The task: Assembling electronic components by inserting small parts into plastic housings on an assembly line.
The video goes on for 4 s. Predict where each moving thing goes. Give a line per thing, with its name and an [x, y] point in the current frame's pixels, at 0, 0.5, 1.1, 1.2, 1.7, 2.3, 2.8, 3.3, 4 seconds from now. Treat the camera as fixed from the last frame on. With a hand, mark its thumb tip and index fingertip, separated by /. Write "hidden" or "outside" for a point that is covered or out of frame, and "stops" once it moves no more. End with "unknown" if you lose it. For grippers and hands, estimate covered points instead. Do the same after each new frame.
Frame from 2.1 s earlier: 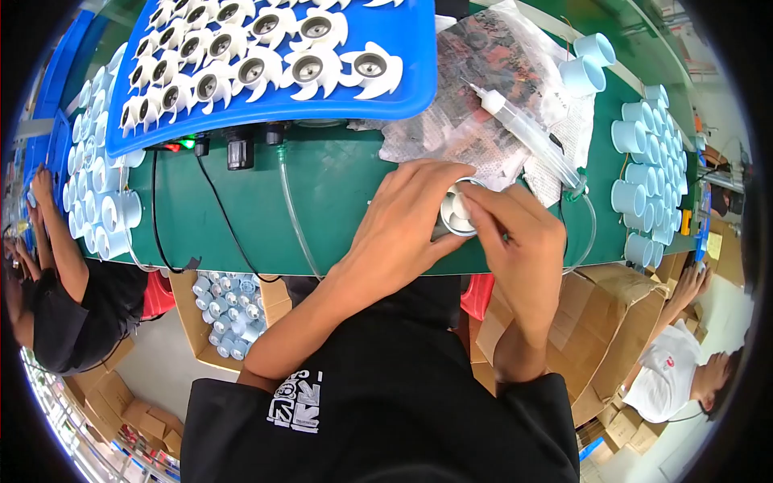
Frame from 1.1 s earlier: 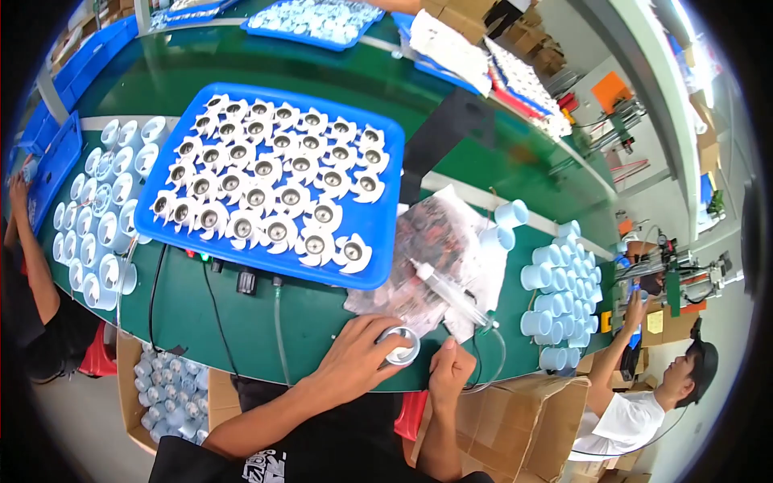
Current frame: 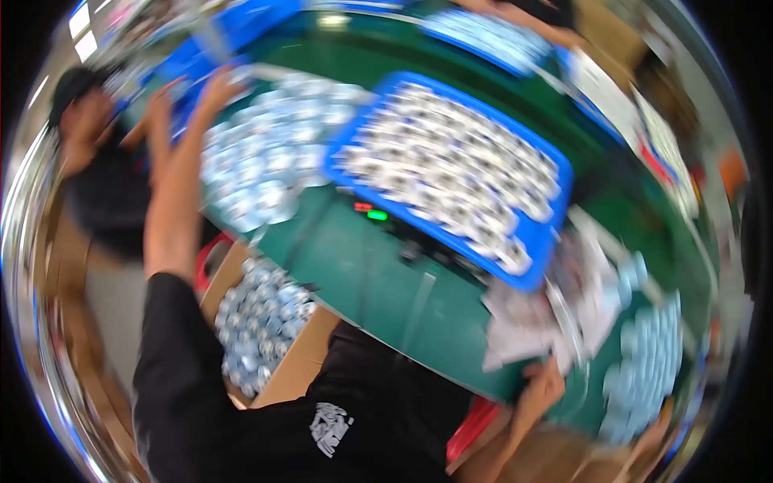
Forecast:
clear syringe with green cap and hose: [564, 319] [564, 319] [564, 319] [564, 319] [550, 327] [562, 333] [565, 323] stops
left hand: [246, 84]/[239, 64] [264, 74]/[270, 67] [547, 360]/[572, 346] [551, 363]/[569, 348] [562, 330]/[566, 331] [556, 380]/[564, 361] [386, 248]/[355, 209] [381, 242]/[359, 216] [379, 236]/[364, 216]
right hand: [552, 360]/[527, 373] [532, 357]/[521, 373] [567, 379]/[585, 372] [566, 380]/[577, 373] [551, 390]/[554, 388] [582, 388]/[570, 393] [584, 371]/[584, 371] stops

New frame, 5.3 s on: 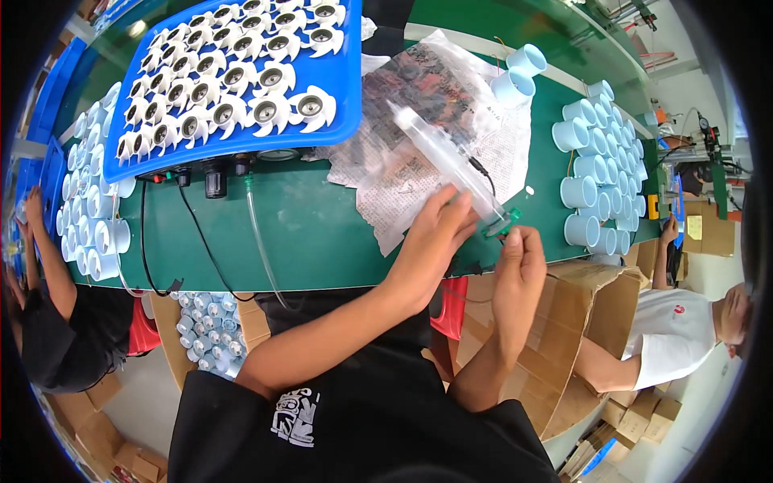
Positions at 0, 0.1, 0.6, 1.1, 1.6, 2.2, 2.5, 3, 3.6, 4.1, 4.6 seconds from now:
clear syringe with green cap and hose: [449, 164] [436, 157] [416, 157] [411, 163] [423, 179] [427, 194] [432, 195] [422, 197] [481, 200] [446, 180] [445, 172]
clear trigger sleeve with black cable: [444, 147] [434, 142] [408, 141] [399, 145] [434, 159] [457, 202] [458, 213] [452, 204] [503, 183] [469, 181] [477, 179]
left hand: [463, 194]/[474, 194] [465, 170]/[478, 180] [410, 154]/[469, 191] [398, 166]/[462, 202] [385, 174]/[469, 223] [370, 187]/[473, 222] [429, 196]/[472, 230] [398, 191]/[464, 222] [500, 234]/[490, 216] [486, 247]/[475, 211] [472, 217]/[479, 201]
right hand: [514, 232]/[503, 240] [492, 232]/[479, 239] [454, 226]/[462, 221] [450, 242]/[464, 234] [434, 268]/[468, 248] [477, 310]/[453, 259] [442, 307]/[447, 271] [447, 290]/[453, 274] [496, 267]/[459, 274] [451, 269]/[439, 276] [448, 261]/[448, 248]

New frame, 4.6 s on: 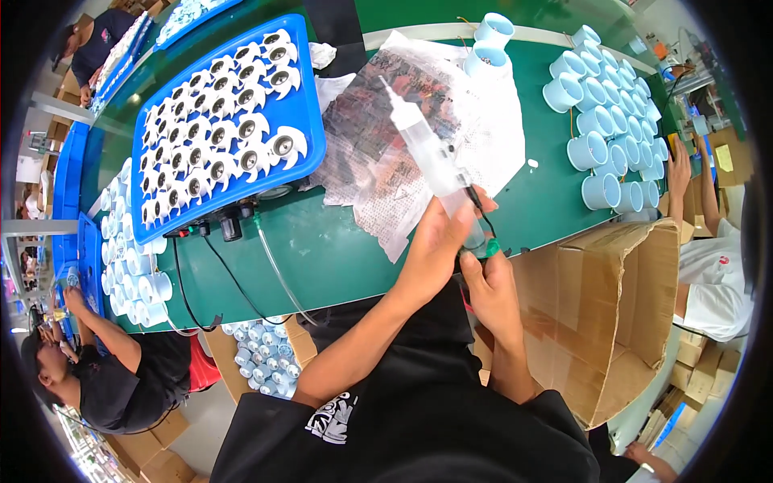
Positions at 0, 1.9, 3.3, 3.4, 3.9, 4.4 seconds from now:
clear syringe with green cap and hose: [435, 165] [538, 258] [356, 211] [350, 213] [366, 218] [386, 229]
clear trigger sleeve with black cable: [443, 167] [448, 96] [509, 129] stops
left hand: [466, 204]/[474, 186] [456, 84]/[460, 93] [310, 207]/[412, 221] [309, 207]/[407, 226] [340, 190]/[410, 250] [368, 203]/[429, 264]
right hand: [460, 252]/[462, 239] [529, 317]/[497, 316] [439, 284]/[440, 274] [435, 289]/[440, 282] [447, 300]/[451, 289] [445, 301]/[457, 274]

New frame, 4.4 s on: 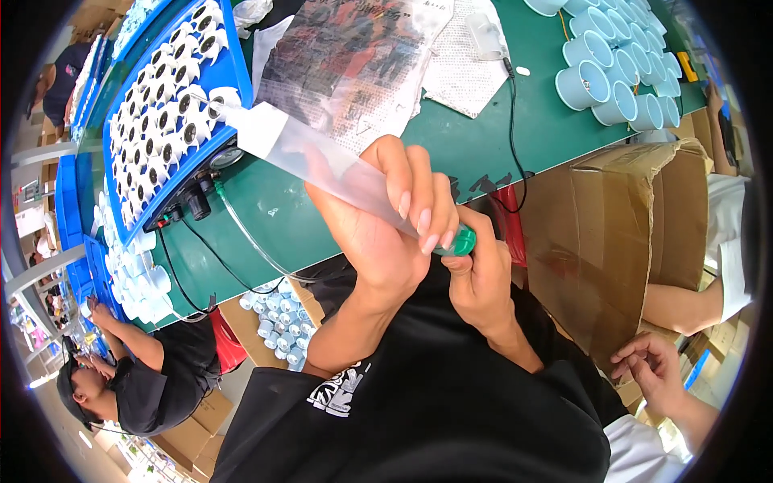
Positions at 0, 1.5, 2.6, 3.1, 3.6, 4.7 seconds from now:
clear syringe with green cap and hose: [341, 171] [321, 183] [339, 127] [401, 35] [404, 36] [101, 52]
left hand: [304, 146]/[390, 207] [267, 201]/[383, 148] [373, 180]/[398, 164] [456, 85]/[436, 73] [443, 196]/[436, 170] [425, 268]/[406, 249]
right hand: [433, 248]/[447, 214] [405, 253]/[441, 187] [432, 183]/[412, 192] [469, 131]/[468, 98] [467, 97]/[475, 51] outside

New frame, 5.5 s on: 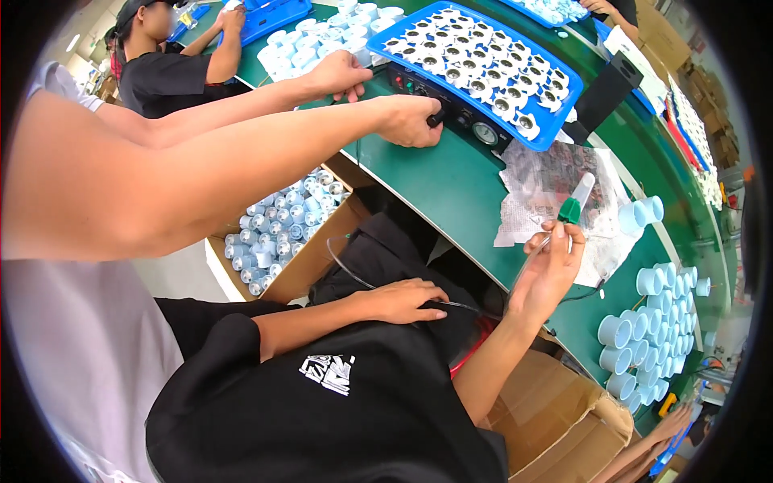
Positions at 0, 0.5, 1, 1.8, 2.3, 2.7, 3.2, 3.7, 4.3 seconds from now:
clear syringe with green cap and hose: [580, 196] [562, 198] [557, 198] [561, 197] [575, 214] [608, 251] [594, 247] [594, 246] [587, 240]
blue tray of white fan rotors: [481, 66] [481, 66] [481, 66] [481, 66] [481, 66] [481, 66] [481, 66] [481, 66] [471, 91]
left hand: [442, 316]/[447, 301] [451, 315]/[458, 295] [467, 263]/[485, 278] [493, 263]/[484, 289] [496, 266]/[482, 291] [517, 254]/[513, 266] [518, 265]/[497, 269] [509, 249]/[499, 257] [500, 163]/[495, 141]
right hand: [565, 230]/[568, 226] [522, 226]/[529, 221] [511, 228]/[511, 224] [516, 230]/[512, 220] [524, 253]/[530, 244] [552, 291]/[561, 286] [545, 290]/[549, 283] [544, 287]/[548, 279] [537, 271]/[539, 262]

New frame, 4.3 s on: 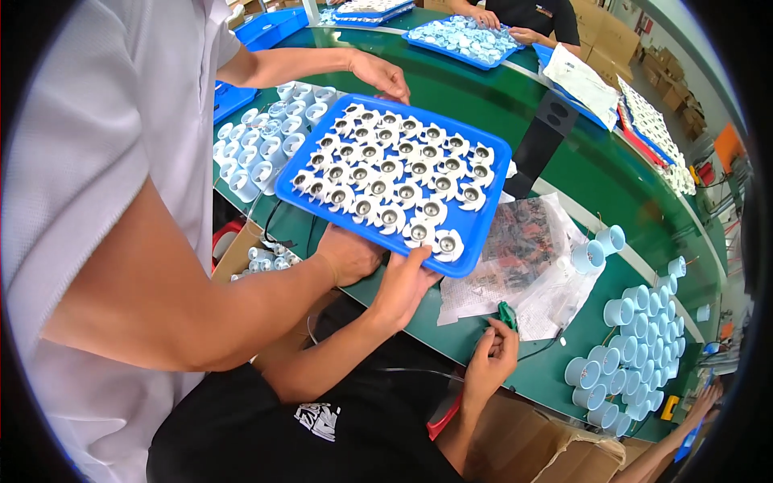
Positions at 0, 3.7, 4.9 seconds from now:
clear syringe with green cap and hose: [537, 292] hidden [636, 293]
blue tray of white fan rotors: [396, 175] [453, 241] [465, 240]
left hand: [430, 246]/[426, 220] [489, 339]/[483, 307] [415, 379]/[417, 356]

